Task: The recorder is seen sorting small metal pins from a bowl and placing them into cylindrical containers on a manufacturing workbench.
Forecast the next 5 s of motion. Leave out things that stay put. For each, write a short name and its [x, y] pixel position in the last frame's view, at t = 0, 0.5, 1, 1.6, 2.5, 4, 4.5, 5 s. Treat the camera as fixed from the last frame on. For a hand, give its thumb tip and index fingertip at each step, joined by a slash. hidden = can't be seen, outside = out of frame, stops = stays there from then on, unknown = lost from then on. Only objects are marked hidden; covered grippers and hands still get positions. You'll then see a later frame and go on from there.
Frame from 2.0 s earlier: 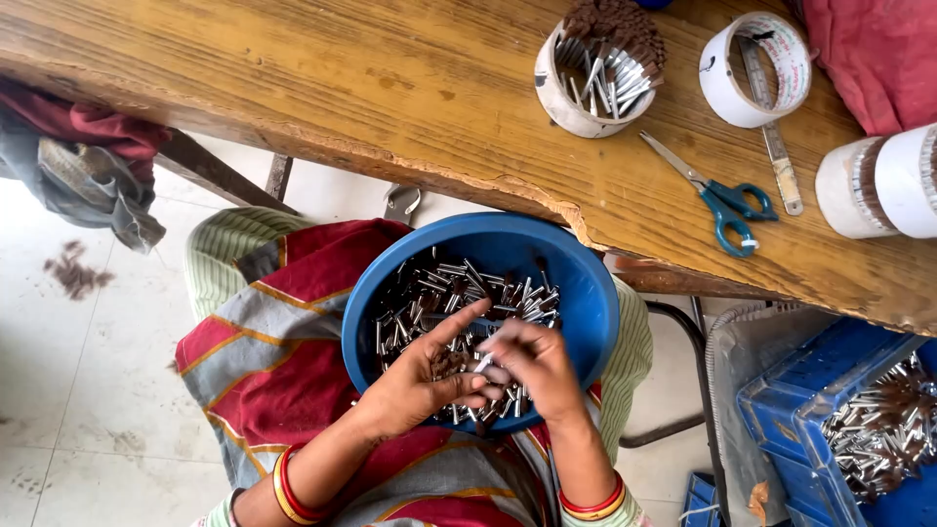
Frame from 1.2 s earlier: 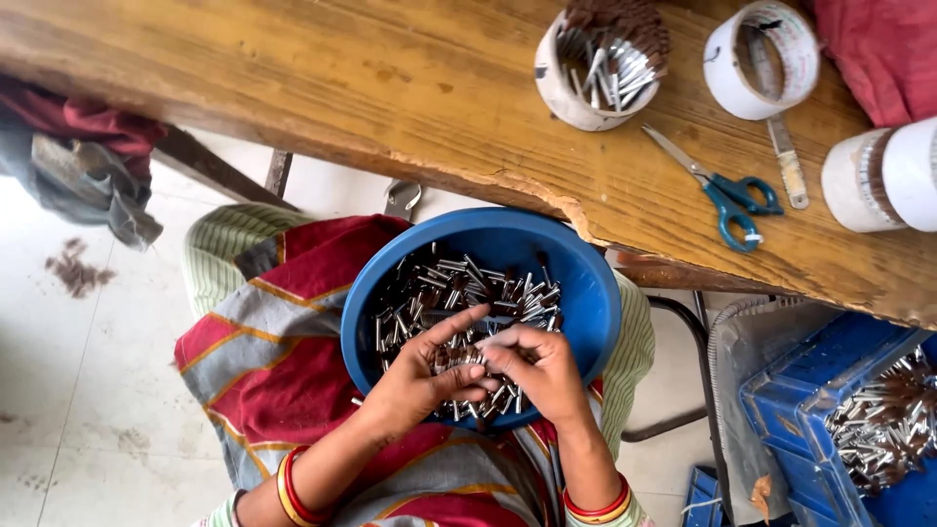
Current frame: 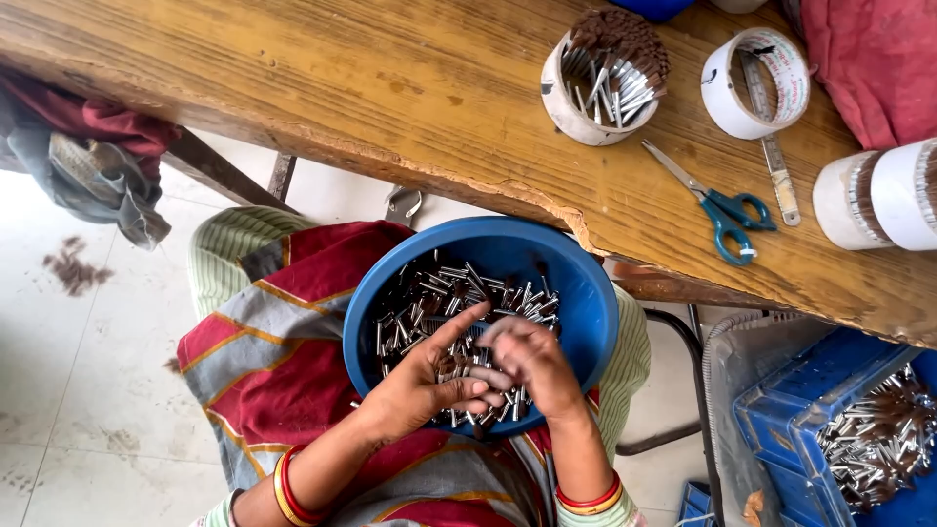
small row of metal-stemmed brush tips: [457, 365] [443, 347] [451, 353] [431, 331] [438, 328] [457, 355] [455, 355] [445, 343]
left hand: [479, 384]/[483, 308] [453, 342]/[450, 317] [463, 361]/[470, 303] [437, 326]/[449, 293] [445, 330]/[443, 277] [469, 371]/[474, 300] [463, 369]/[460, 288] [450, 353]/[448, 283]
right hand: [504, 340]/[490, 345] [530, 312]/[523, 328] [496, 330]/[494, 329] [497, 308]/[488, 306] [495, 291]/[488, 283] [500, 333]/[490, 341] [507, 319]/[502, 329] [485, 302]/[482, 305]

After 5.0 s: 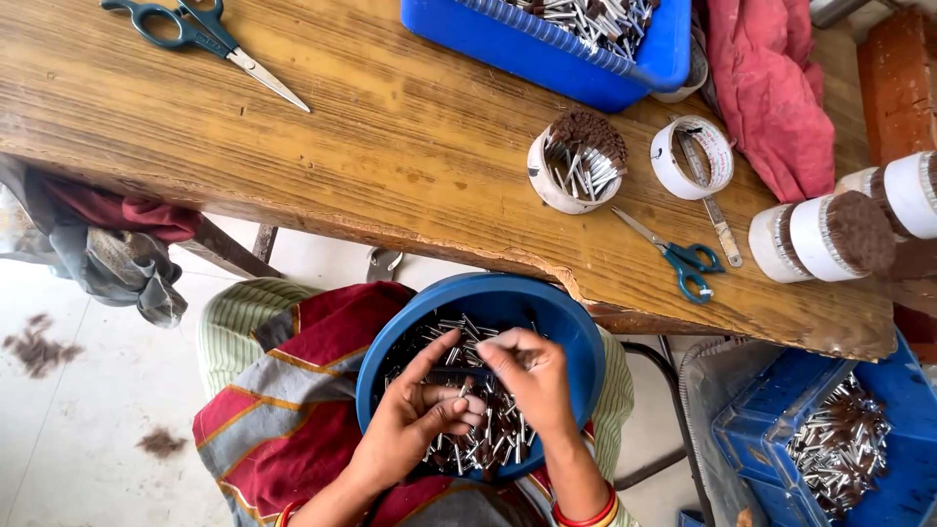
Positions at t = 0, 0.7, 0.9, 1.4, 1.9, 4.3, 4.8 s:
empty white tape-core ring: [691, 157] [691, 157] [691, 157] [691, 157] [691, 157] [922, 155] hidden
packed bundle of brown-bristled brush tips: [590, 141] [590, 141] [590, 141] [559, 169] [581, 234] hidden hidden
left hand: [461, 401]/[451, 335] [476, 351]/[480, 299] [496, 203]/[509, 157] [529, 170]/[525, 151] [562, 259]/[529, 143] unknown
right hand: [486, 350]/[483, 353] outside [600, 120]/[629, 159] [535, 171]/[566, 165] [574, 201]/[587, 207] [914, 210]/[902, 214] unknown

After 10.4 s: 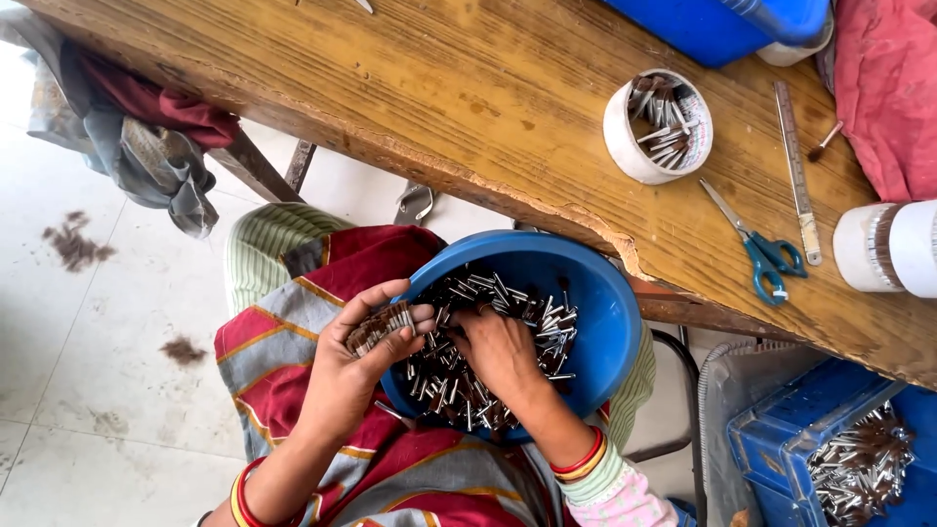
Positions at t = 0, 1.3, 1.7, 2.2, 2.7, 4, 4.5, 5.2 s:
small teal-handled scissors: [751, 242] [751, 242] [751, 242] [751, 242] [751, 242] [751, 242] [755, 247] [542, 393]
small row of metal-stemmed brush tips: [381, 328] [458, 359] [469, 362] [469, 362] [457, 351] [453, 355] [458, 359] [458, 366]
left hand: [406, 331]/[406, 285] [482, 379]/[483, 304] [489, 378]/[491, 307] [493, 381]/[499, 309] [485, 365]/[488, 314] [472, 367]/[484, 331] [469, 354]/[482, 332] [482, 387]/[503, 318]
right hand: [452, 335]/[457, 323] [503, 362]/[487, 352] [525, 348]/[516, 349] [524, 345]/[514, 347] [533, 338]/[521, 344] [575, 347]/[580, 342] [768, 284]/[781, 239] [569, 435]/[554, 380]

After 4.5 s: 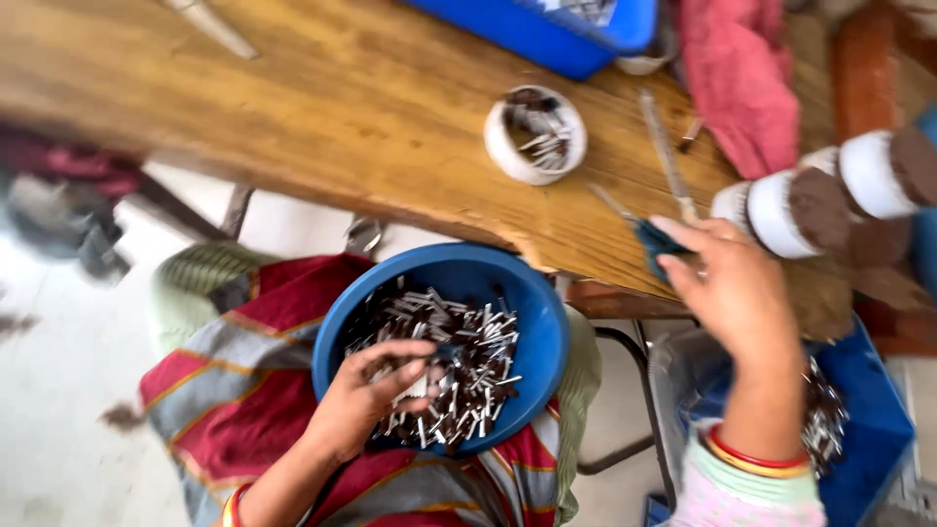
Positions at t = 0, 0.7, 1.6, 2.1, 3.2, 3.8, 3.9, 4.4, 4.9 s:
small teal-handled scissors: [649, 231] [483, 393] [448, 357] stops
small row of metal-stemmed brush tips: [403, 375] [399, 379] [421, 375] [419, 379] [346, 362] [417, 372] [416, 373] [412, 370] [407, 377]
left hand: [412, 369]/[425, 345] [425, 397]/[438, 327] [441, 391]/[446, 322] [442, 394]/[447, 325] [369, 359]/[375, 314] [440, 387]/[442, 316] [442, 387]/[442, 314] [434, 376]/[442, 321] [435, 394]/[439, 317]
right hand: [667, 263]/[669, 222] [516, 432]/[496, 381] [466, 384]/[458, 365] [466, 364]/[457, 364] [394, 428]/[393, 411] [475, 347]/[475, 362] [462, 358]/[459, 362] [491, 344]/[486, 357] [468, 351]/[459, 356]

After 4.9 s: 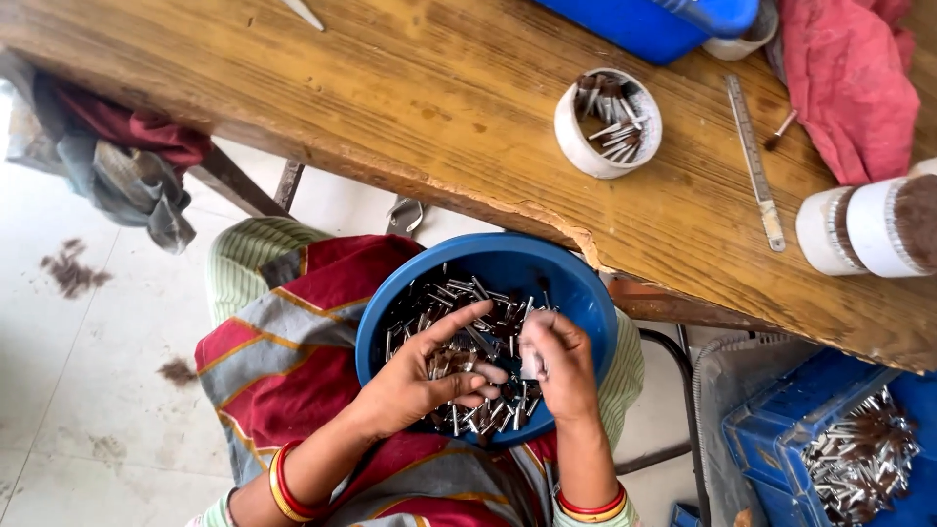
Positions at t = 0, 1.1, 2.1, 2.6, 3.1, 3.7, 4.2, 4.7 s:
round blue basin of small brush tips: [486, 338] [486, 338] [491, 297] [508, 292] [544, 357] [554, 348] stops
small row of metal-stemmed brush tips: [451, 363] [440, 370] hidden hidden hidden [521, 381] stops
left hand: [477, 383]/[486, 306] [442, 340]/[457, 327] unknown
right hand: [512, 342]/[503, 346] [673, 60]/[670, 70] [578, 345]/[604, 326] [589, 354]/[594, 328] [650, 390]/[689, 379] [560, 389]/[544, 376] [564, 385]/[555, 379] [562, 383]/[553, 382]

